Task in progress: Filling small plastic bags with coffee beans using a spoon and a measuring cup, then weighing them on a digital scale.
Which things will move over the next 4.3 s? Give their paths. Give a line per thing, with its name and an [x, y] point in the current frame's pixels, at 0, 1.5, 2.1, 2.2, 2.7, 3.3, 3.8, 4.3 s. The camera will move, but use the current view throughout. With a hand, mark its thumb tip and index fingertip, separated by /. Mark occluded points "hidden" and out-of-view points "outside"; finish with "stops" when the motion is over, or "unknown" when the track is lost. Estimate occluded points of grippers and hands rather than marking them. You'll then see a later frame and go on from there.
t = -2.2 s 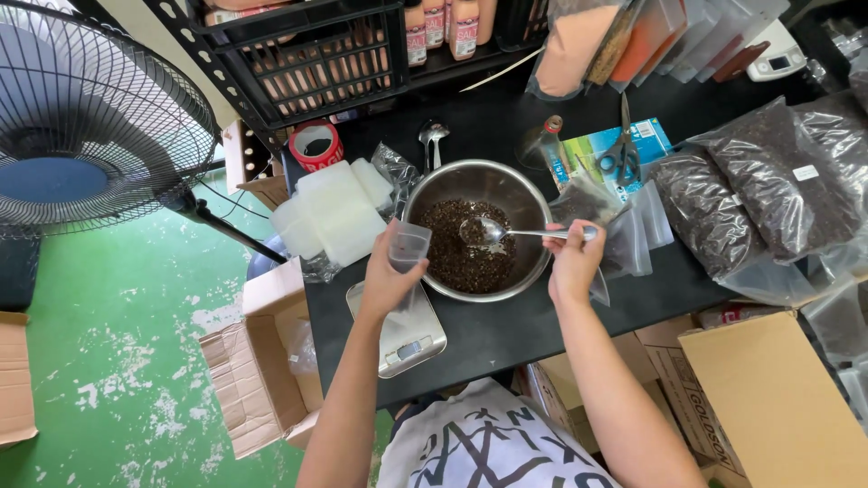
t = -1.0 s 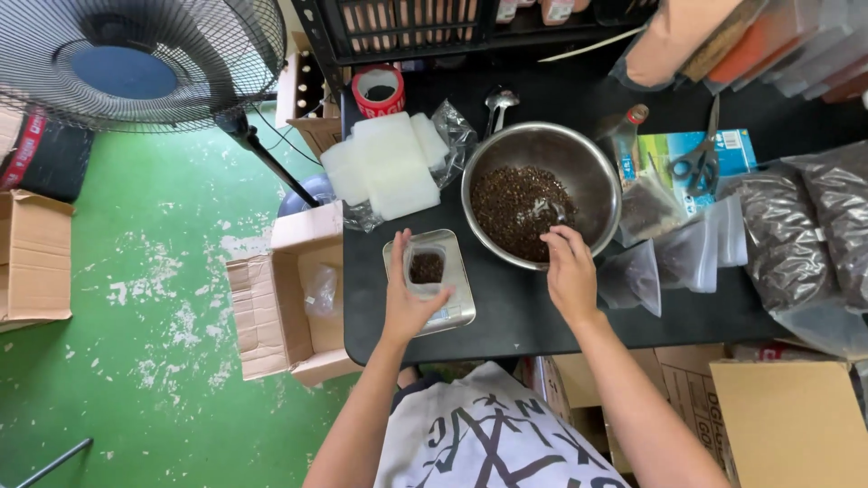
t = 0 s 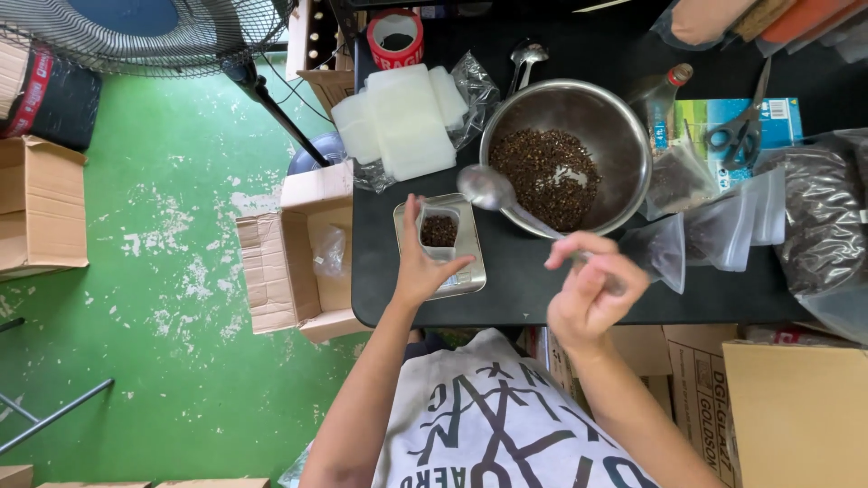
long metal spoon: [536, 224] [587, 209] [578, 208] [579, 206] [508, 244] [576, 245] [598, 208] [597, 209]
small clear zip bag: [438, 232] [438, 232] [438, 232] [438, 232] [484, 226] [498, 227] [444, 232] [440, 228]
left hand: [475, 259]/[410, 194] [463, 259]/[401, 192] [462, 271]/[400, 198] [463, 269]/[401, 197] [492, 256]/[476, 188] [497, 259]/[499, 197] [471, 259]/[435, 192] [462, 273]/[405, 203]
right hand: [600, 267]/[597, 262] [622, 226]/[616, 225] [612, 227]/[604, 224] [620, 227]/[610, 222] [518, 269]/[508, 267] [652, 255]/[656, 248] [676, 236]/[681, 230] [638, 232]/[639, 229]

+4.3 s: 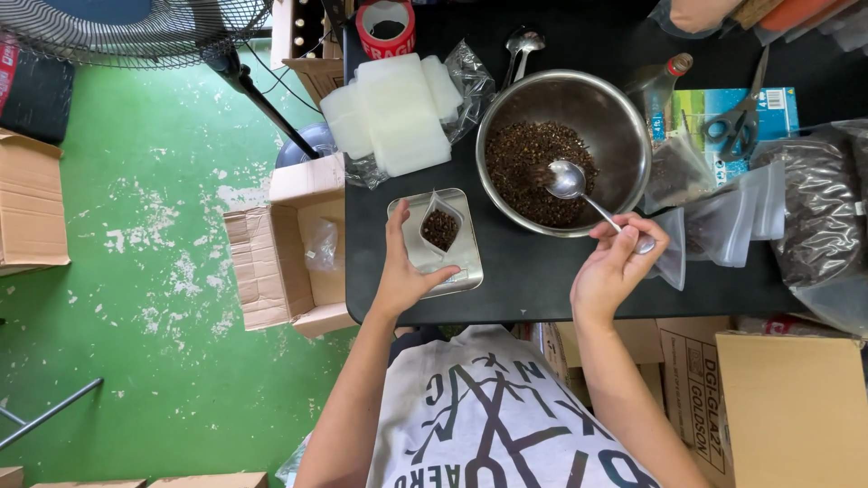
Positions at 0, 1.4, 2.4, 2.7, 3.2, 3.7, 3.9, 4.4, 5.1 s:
long metal spoon: [597, 206] [576, 214] [556, 215] [566, 212] [571, 210] [535, 235] [556, 201] [549, 215] [547, 167]
small clear zip bag: [438, 229] [438, 229] [438, 229] [438, 229] [438, 229] [438, 229] [438, 229] [438, 229] [476, 313]
left hand: [460, 271]/[400, 200] [461, 268]/[399, 195] [459, 270]/[398, 198] [459, 272]/[399, 199] [460, 269]/[401, 197] [461, 266]/[399, 196] [460, 268]/[398, 198] [460, 270]/[399, 200] [477, 294]/[489, 289]
right hand: [638, 229]/[639, 227] [665, 233]/[665, 228] [592, 240]/[592, 241] [604, 240]/[612, 240] [626, 245]/[637, 249] [564, 303]/[553, 311] [567, 227]/[558, 233] [562, 238]/[557, 241] [462, 268]/[464, 264]

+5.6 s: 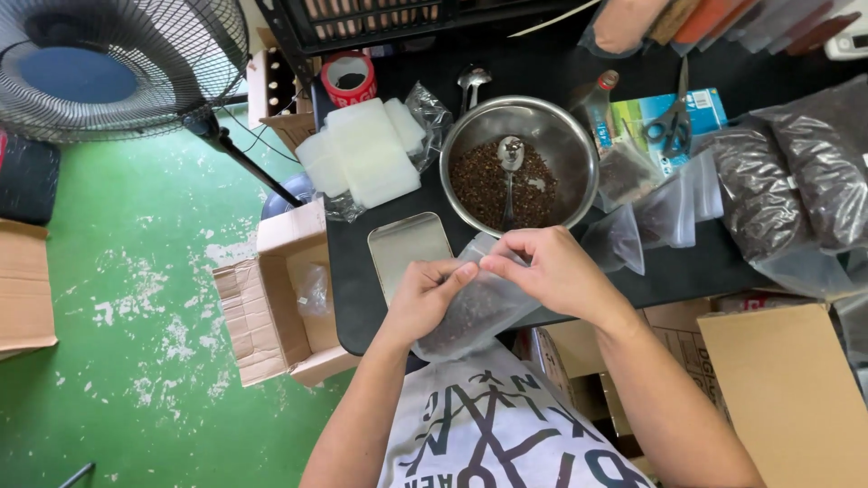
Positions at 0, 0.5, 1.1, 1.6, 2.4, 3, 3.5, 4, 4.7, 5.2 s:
small clear zip bag: [468, 305] [498, 291] [565, 282] [597, 243] [672, 319] hidden hidden hidden hidden hidden
bunch of filled small bags: [650, 206] [650, 206] [650, 206] [650, 206] [661, 265] outside hidden hidden hidden hidden
left hand: [470, 267]/[486, 276] [498, 246]/[504, 266] [558, 263]/[564, 269] [608, 213]/[602, 215] [659, 237]/[651, 244] outside [693, 279]/[707, 285] [442, 222]/[443, 222] [406, 177]/[407, 180] [448, 194]/[443, 192]
right hand: [483, 260]/[492, 276] [551, 275]/[550, 287] [604, 284]/[612, 277] [636, 227]/[642, 225] [715, 312]/[722, 320] [846, 413]/outside [686, 299]/[688, 280] [459, 245]/[456, 232] [434, 196]/[437, 183] [450, 187]/[436, 195]

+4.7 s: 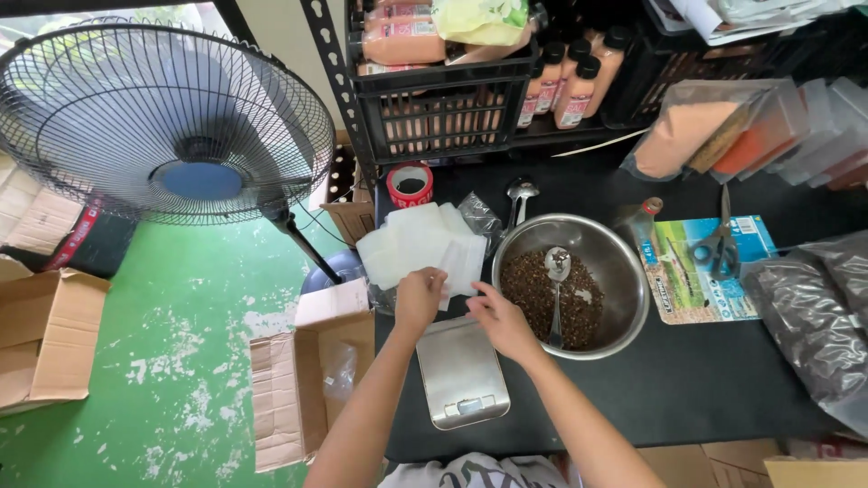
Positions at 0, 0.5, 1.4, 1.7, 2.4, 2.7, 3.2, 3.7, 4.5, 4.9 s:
long metal spoon: [557, 291] [557, 291] [557, 291] [557, 291] [557, 291] [557, 291] [553, 281] [597, 275] [599, 288] [615, 264]
small clear zip bag: [460, 264] [471, 278] [481, 284] [467, 295] [469, 298] [466, 305] [488, 329] [518, 351] [492, 285] [518, 277]
left hand: [444, 276]/[445, 278] [484, 299]/[479, 296] [490, 301]/[477, 294] [425, 294]/[412, 284] [416, 283]/[416, 292] [399, 281]/[387, 285] [495, 338]/[497, 309] [510, 309]/[508, 289] [517, 315]/[495, 256] [530, 314]/[525, 248]
right hand: [471, 300]/[473, 286] [487, 292]/[472, 298] [477, 307]/[470, 304] [500, 313]/[492, 287] [503, 327]/[502, 296] [505, 321]/[504, 300] [537, 315]/[550, 318] [620, 272]/[620, 273] [628, 271]/[625, 271] [658, 247]/[659, 245]

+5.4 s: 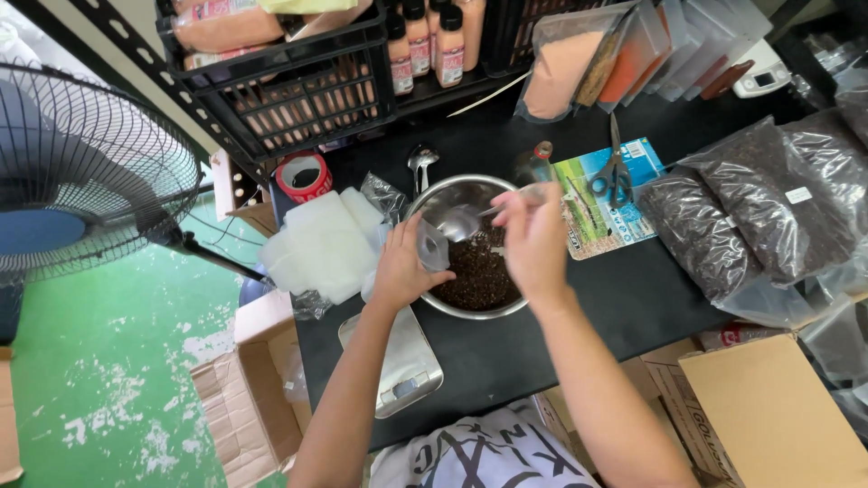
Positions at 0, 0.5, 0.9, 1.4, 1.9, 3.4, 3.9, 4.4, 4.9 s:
long metal spoon: [488, 213] [493, 253] [515, 234] [514, 209] [524, 223] [513, 210] [499, 244] [503, 226] [480, 246]
small clear zip bag: [427, 252] [408, 293] [412, 271] [439, 251] [405, 268] [407, 273] [407, 288] [435, 261] [389, 305]
left hand: [453, 275]/[417, 212] [424, 272]/[398, 251] [443, 288]/[414, 253] [464, 278]/[441, 232] [433, 269]/[393, 252] [437, 275]/[396, 257] [435, 282]/[396, 265] [460, 287]/[433, 243] [421, 304]/[376, 300]
right hand: [514, 188]/[517, 190] [510, 233]/[520, 229] [556, 211]/[549, 213] [547, 179]/[551, 178] [558, 203]/[566, 203] [537, 187]/[544, 184] [533, 225]/[528, 225] [548, 195]/[551, 191] [520, 228]/[528, 222]

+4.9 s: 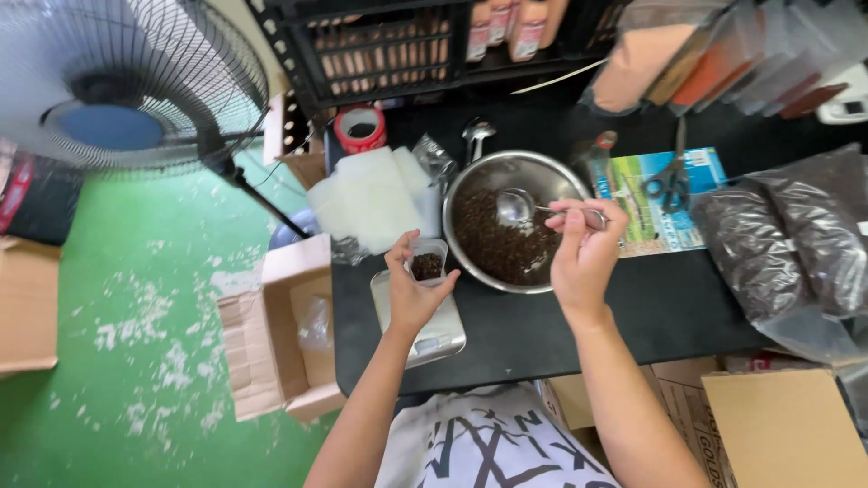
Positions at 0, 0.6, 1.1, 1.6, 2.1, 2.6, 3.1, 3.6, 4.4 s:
long metal spoon: [545, 210] [544, 253] [544, 263] [490, 309] [529, 298] [528, 291] [549, 268] [519, 265] [547, 271]
small clear zip bag: [427, 266] [407, 302] [407, 302] [458, 287] [465, 283] [454, 279] [414, 292] stops
left hand: [457, 271]/[416, 259] [447, 335]/[357, 283] [444, 332]/[358, 280] [469, 316]/[439, 253] [472, 315]/[452, 251] [469, 309]/[435, 246] [449, 319]/[387, 260] [443, 330]/[374, 270] [447, 332]/[376, 272]
right hand: [578, 208]/[588, 204] [553, 253]/[548, 255] [576, 278]/[578, 280] [501, 341]/[500, 343] [579, 310]/[585, 316] [584, 305]/[593, 308] [608, 288]/[620, 292] [527, 303]/[526, 320] [591, 291]/[596, 294]

